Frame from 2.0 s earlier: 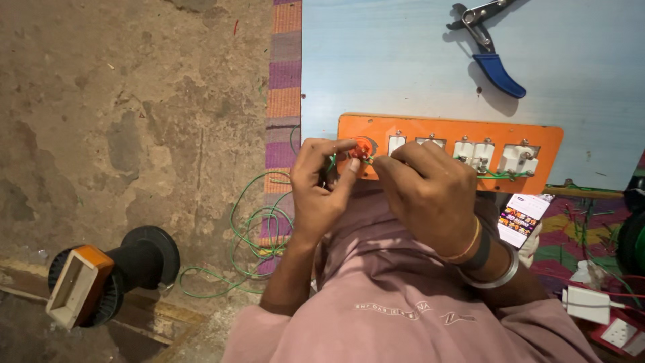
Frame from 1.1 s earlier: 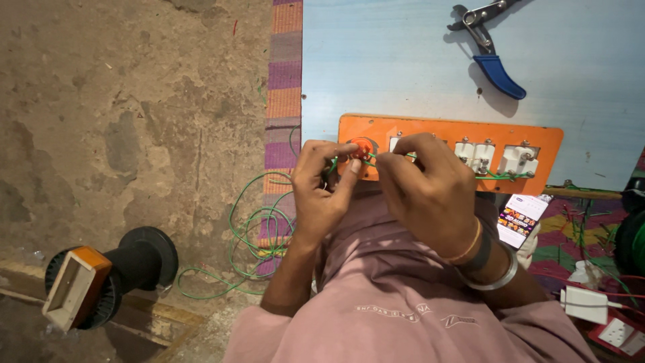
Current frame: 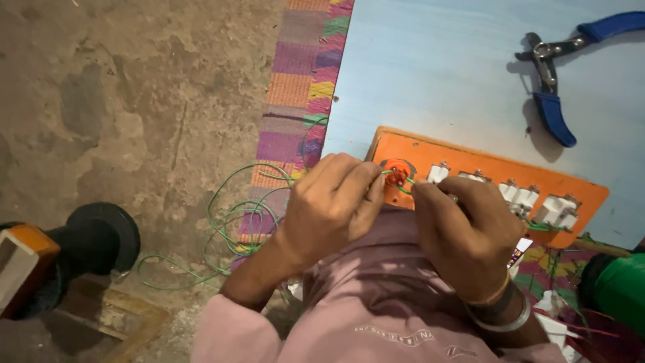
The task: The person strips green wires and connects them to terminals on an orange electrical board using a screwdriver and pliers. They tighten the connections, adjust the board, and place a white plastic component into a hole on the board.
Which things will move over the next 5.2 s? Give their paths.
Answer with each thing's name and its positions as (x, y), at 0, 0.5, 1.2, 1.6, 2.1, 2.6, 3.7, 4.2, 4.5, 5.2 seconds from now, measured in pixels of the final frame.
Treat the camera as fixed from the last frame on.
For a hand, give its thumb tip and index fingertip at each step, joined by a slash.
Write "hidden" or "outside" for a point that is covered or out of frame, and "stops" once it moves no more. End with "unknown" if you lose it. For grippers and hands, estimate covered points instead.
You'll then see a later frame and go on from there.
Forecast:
green wire: (240, 210) (245, 197) (241, 195) (240, 196) (244, 187) (246, 187) (254, 166) (271, 175) (270, 178) (245, 219)
left hand: (379, 178)/(374, 172) (395, 188)/(387, 178) (397, 190)/(386, 191) (391, 197)/(383, 198) (394, 189)/(391, 182) (395, 185)/(389, 178) (376, 184)/(375, 177) (373, 189)/(379, 177) (373, 190)/(385, 176) (403, 187)/(406, 173)
right hand: (418, 187)/(423, 185) (438, 203)/(442, 200) (441, 209)/(448, 205) (440, 211)/(445, 207) (443, 208)/(445, 204) (443, 202)/(444, 201) (417, 196)/(417, 198) (410, 201)/(412, 200) (412, 199)/(415, 199) (551, 263)/(569, 234)

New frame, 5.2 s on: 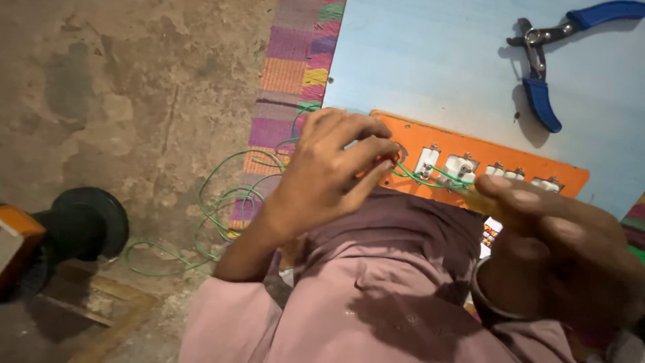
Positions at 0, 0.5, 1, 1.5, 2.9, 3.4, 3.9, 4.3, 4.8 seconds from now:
yellow-handled screwdriver: (499, 197) (432, 175) (448, 181) (439, 178) (427, 162) (431, 167) (423, 151) (419, 150) (414, 149)
left hand: (386, 167)/(389, 153) (403, 167)/(400, 155) (406, 163)/(404, 151) (409, 161)/(407, 150) (405, 157)/(405, 145) (403, 152)/(403, 141) (407, 152)/(406, 139) stops
right hand: (519, 238)/(535, 209) (462, 204)/(473, 187) (441, 193)/(448, 137) (426, 203)/(459, 149) (431, 163)/(444, 132) (428, 154)/(449, 147) (471, 157)/(437, 140) (449, 176)/(426, 168) (436, 155)/(447, 145)

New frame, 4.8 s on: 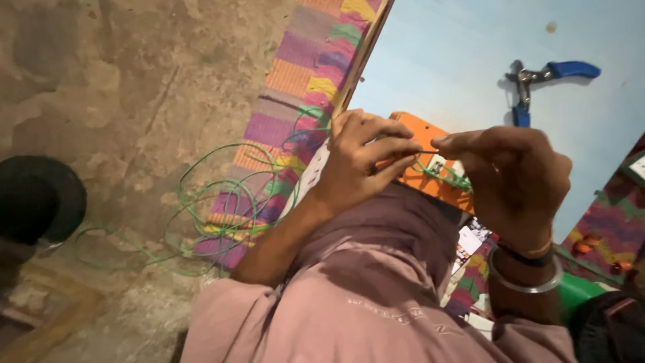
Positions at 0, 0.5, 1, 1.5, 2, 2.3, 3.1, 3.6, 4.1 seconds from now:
yellow-handled screwdriver: (433, 152) (432, 154) (431, 155) (429, 157) (433, 157) (435, 157) (427, 158) (423, 158) (565, 155)
left hand: (415, 161)/(415, 149) (413, 166)/(413, 152) (414, 166)/(416, 150) (418, 161)/(417, 149) (415, 166)/(413, 152) (415, 167)/(414, 154) (417, 170)/(415, 153) (416, 172)/(420, 155) (368, 167)/(356, 125)
right hand: (453, 159)/(463, 151) (494, 176)/(499, 191) (479, 165)/(480, 187) (531, 160)/(486, 187) (573, 164)/(529, 184) (535, 169)/(510, 191) (490, 158)/(484, 187) (521, 178)/(485, 196) (603, 113)/(570, 131)

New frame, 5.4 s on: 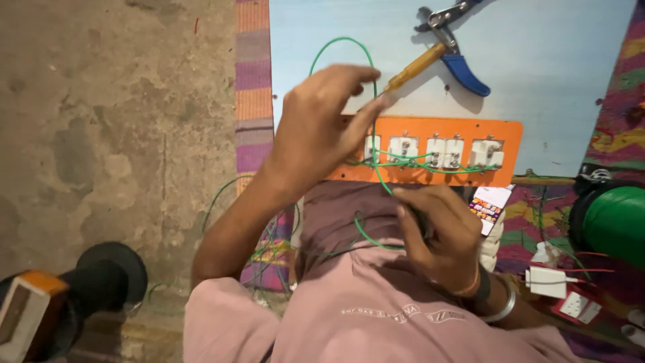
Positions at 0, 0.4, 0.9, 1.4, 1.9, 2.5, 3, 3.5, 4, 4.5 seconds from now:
blue-handled wire stripper pliers: (445, 32) (445, 32) (445, 32) (445, 32) (445, 32) (445, 32) (443, 31) (623, 0) (433, 179) (459, 165)
green wire: (363, 48) (324, 50) (316, 54) (347, 42) (389, 46) (306, 109) (298, 69) (270, 80) (282, 81) (280, 98)
left hand: (383, 99)/(375, 73) (373, 137)/(378, 100) (365, 150)/(372, 116) (371, 146)/(383, 123) (392, 135)/(410, 113) (334, 158)/(349, 148) (322, 137)/(329, 114) (336, 147)/(341, 131) (355, 177)/(368, 165) (352, 155)/(355, 142)
right hand: (406, 208)/(406, 192) (396, 181)/(399, 171) (391, 170)/(394, 165) (399, 152)/(403, 152) (398, 152)/(401, 138) (395, 173)/(400, 170) (452, 92)/outside (617, 16)/outside (470, 202)/(405, 154) (457, 210)/(429, 135)

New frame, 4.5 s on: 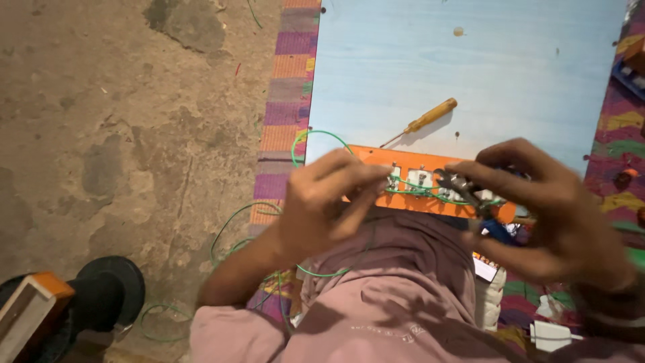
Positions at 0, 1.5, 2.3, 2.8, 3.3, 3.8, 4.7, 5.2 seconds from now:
yellow-handled screwdriver: (423, 120) (423, 120) (423, 120) (423, 120) (423, 120) (425, 152) (449, 196) (437, 193)
blue-handled wire stripper pliers: (474, 198) (453, 216) (487, 115) stops
green wire: (317, 131) (332, 127) (319, 128) (324, 123) (326, 126) (326, 123) (332, 119) (332, 118)
orange electrical switch board: (427, 183) (427, 183) (418, 186) (412, 187) (408, 188) (431, 189) (438, 187) (438, 188)
left hand: (382, 180)/(387, 168) (429, 217)/(400, 202) (365, 194)/(377, 186) (380, 195)/(375, 191) (380, 196)/(378, 189) (376, 192)/(379, 185) (395, 193)/(396, 191) (397, 192)/(397, 188)
right hand: (470, 240)/(447, 171) (450, 257)/(430, 201) (427, 184)/(432, 172) (410, 196)/(414, 188) (410, 199)/(408, 190) (447, 168)/(458, 155) (505, 224)/(526, 209) (492, 220)/(504, 205)

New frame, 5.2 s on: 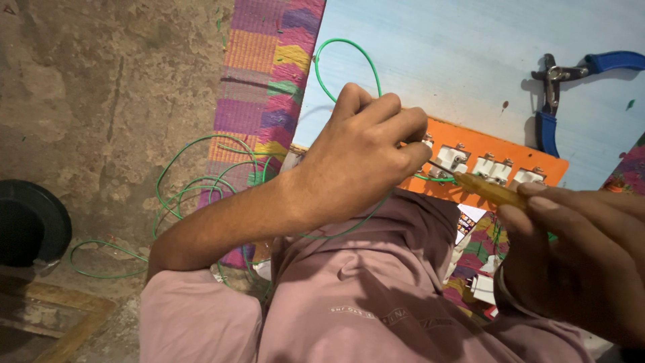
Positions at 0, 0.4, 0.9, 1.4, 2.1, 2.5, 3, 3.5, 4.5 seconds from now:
yellow-handled screwdriver: (482, 187) (480, 189) (474, 192) (464, 186) (460, 196) (456, 206) (535, 206) (532, 218) (500, 348)
green wire: (341, 39) (342, 39) (341, 38) (342, 36) (340, 29) (340, 30) (349, 24) (349, 12) (281, 74)
left hand: (409, 160)/(410, 155) (409, 158)/(411, 156) (410, 160)/(410, 158) (408, 163)/(409, 158) (406, 146)/(414, 149) (407, 147)/(408, 151) (419, 150)/(410, 153) (414, 143)/(404, 141) (392, 137)/(408, 113)
right hand: (515, 215)/(546, 208) (510, 219)/(540, 208) (503, 225)/(521, 214) (500, 214)/(527, 191) (470, 190)/(476, 168) (481, 188)/(492, 154) (606, 241)/(609, 199) (575, 247)/(584, 211) outside

